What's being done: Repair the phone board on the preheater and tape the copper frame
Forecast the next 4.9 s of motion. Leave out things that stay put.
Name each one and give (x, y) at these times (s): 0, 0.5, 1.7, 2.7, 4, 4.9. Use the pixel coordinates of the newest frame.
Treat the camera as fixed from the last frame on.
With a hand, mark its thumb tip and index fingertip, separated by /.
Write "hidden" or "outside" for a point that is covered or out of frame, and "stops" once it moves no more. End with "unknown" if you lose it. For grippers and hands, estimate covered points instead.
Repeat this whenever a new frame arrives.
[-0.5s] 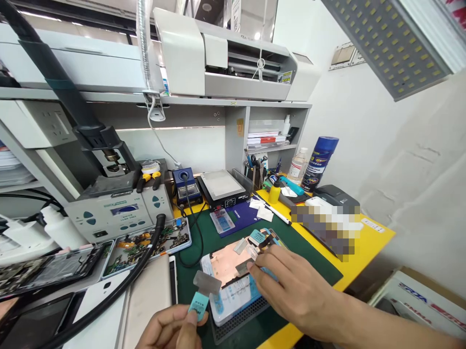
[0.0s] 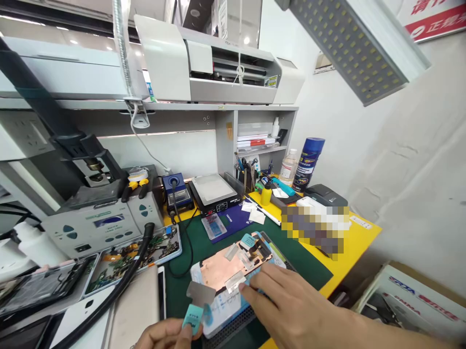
teal-handled metal scraper blade: hidden (201, 239) (200, 241) (200, 233) (205, 207) (210, 209)
small white cleaning wipe: (257, 216) (257, 216) (213, 233) (212, 228) (218, 205) (218, 213)
right hand: (259, 307)/(245, 295) (264, 219)/(263, 220) (210, 231)/(213, 228) (203, 222)/(199, 221) (224, 200)/(220, 201) (226, 204)/(212, 193)

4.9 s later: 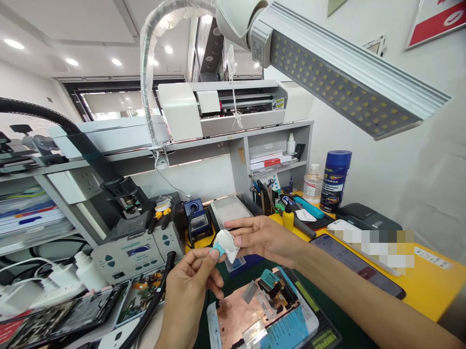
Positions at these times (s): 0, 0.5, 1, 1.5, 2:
teal-handled metal scraper blade: (221, 245) (222, 248) (222, 254) (214, 249) (212, 253)
small white cleaning wipe: (231, 248) (236, 260) (240, 267) (234, 239) (234, 249)
left hand: (222, 251)/(220, 256) (224, 254)/(221, 261) (223, 262)/(226, 267) (213, 256)/(218, 262) (209, 258)/(212, 266)
right hand: (236, 242)/(224, 226) (229, 245)/(231, 261) (226, 259)/(235, 269) (234, 226)/(234, 247) (232, 239)/(223, 246)

